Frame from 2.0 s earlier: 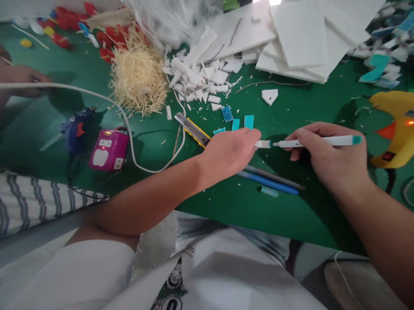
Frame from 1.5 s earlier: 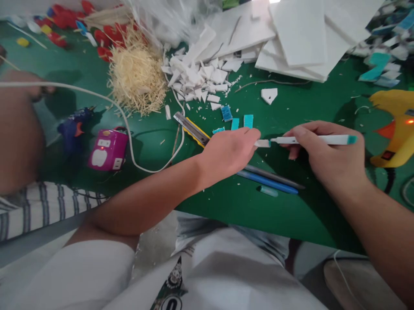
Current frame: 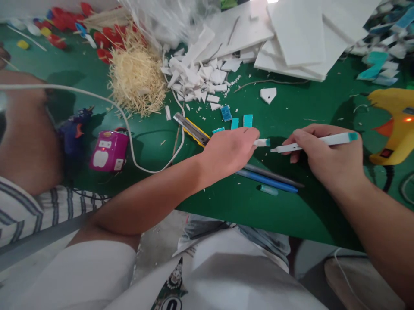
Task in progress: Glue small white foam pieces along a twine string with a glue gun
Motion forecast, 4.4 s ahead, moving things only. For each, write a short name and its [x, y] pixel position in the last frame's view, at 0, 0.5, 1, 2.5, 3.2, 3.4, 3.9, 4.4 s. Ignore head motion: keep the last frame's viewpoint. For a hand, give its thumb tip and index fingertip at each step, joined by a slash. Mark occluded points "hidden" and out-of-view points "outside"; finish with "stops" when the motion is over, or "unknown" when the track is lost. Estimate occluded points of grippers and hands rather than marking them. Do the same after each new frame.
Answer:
right hand: [288, 135]/[285, 146] [285, 131]/[284, 144] [291, 130]/[285, 138] [283, 132]/[282, 144] [282, 128]/[283, 144] [281, 131]/[281, 139] [282, 132]/[282, 144] [277, 130]/[280, 145]

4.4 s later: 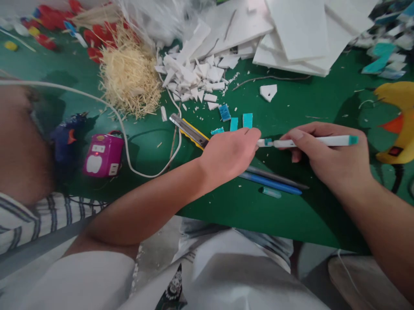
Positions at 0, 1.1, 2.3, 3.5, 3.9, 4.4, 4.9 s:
right hand: [279, 130]/[283, 145] [285, 129]/[283, 140] [283, 131]/[281, 143] [288, 127]/[285, 141] [280, 132]/[279, 138] [284, 127]/[283, 140] [276, 132]/[279, 147]

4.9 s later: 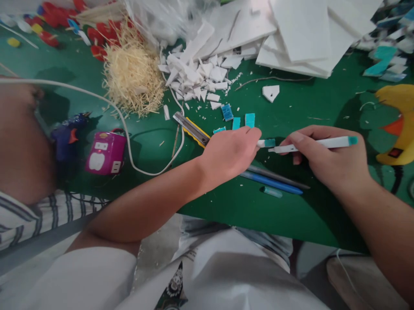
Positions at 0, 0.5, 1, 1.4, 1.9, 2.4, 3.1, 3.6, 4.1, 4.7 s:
white marker with teal end: [313, 146] [311, 142] [313, 149] [314, 145] [316, 146] [308, 142] [310, 144] [315, 147] [324, 141] [322, 141]
left hand: [251, 145]/[247, 145] [250, 145]/[246, 146] [250, 145]/[247, 145] [251, 144]/[248, 145] [252, 144]/[248, 145] [252, 144]/[248, 145] [251, 144]/[248, 145] [249, 145]/[247, 146] [269, 157]/[248, 144] [250, 147]/[250, 143]
right hand: [278, 132]/[281, 147] [284, 129]/[283, 141] [282, 131]/[282, 147] [286, 131]/[282, 144] [285, 129]/[284, 148] [279, 132]/[279, 143] [280, 131]/[281, 143] [284, 135]/[285, 150] [297, 127]/[291, 141] [291, 125]/[289, 140]

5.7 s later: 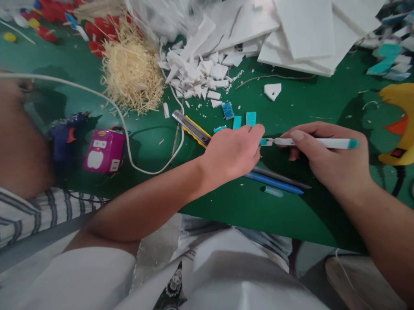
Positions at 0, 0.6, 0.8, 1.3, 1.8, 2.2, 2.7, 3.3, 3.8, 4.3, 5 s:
right hand: [286, 132]/[284, 142] [285, 132]/[284, 144] [288, 131]/[284, 140] [289, 132]/[286, 142] [289, 135]/[285, 146] [294, 132]/[286, 141] [291, 130]/[288, 147] [288, 128]/[286, 145] [291, 129]/[287, 145] [291, 126]/[288, 139] [296, 128]/[289, 140]

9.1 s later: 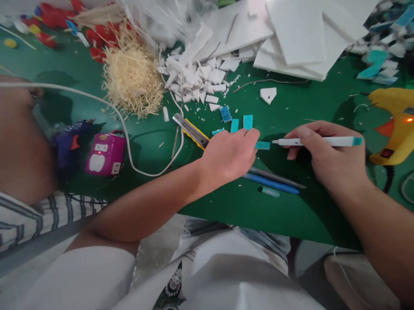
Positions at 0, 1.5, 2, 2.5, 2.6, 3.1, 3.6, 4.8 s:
white marker with teal end: [318, 142] [328, 140] [320, 143] [308, 141] [309, 143] [309, 142] [312, 142] [314, 144]
left hand: [248, 146]/[246, 144] [267, 154]/[254, 139] [256, 148]/[251, 139] [253, 151]/[251, 140] stops
right hand: [288, 127]/[286, 141] [302, 124]/[294, 136] [295, 132]/[288, 140] [284, 133]/[282, 140] [283, 132]/[282, 144] [282, 130]/[282, 141] [283, 129]/[281, 140] [284, 134]/[283, 147]

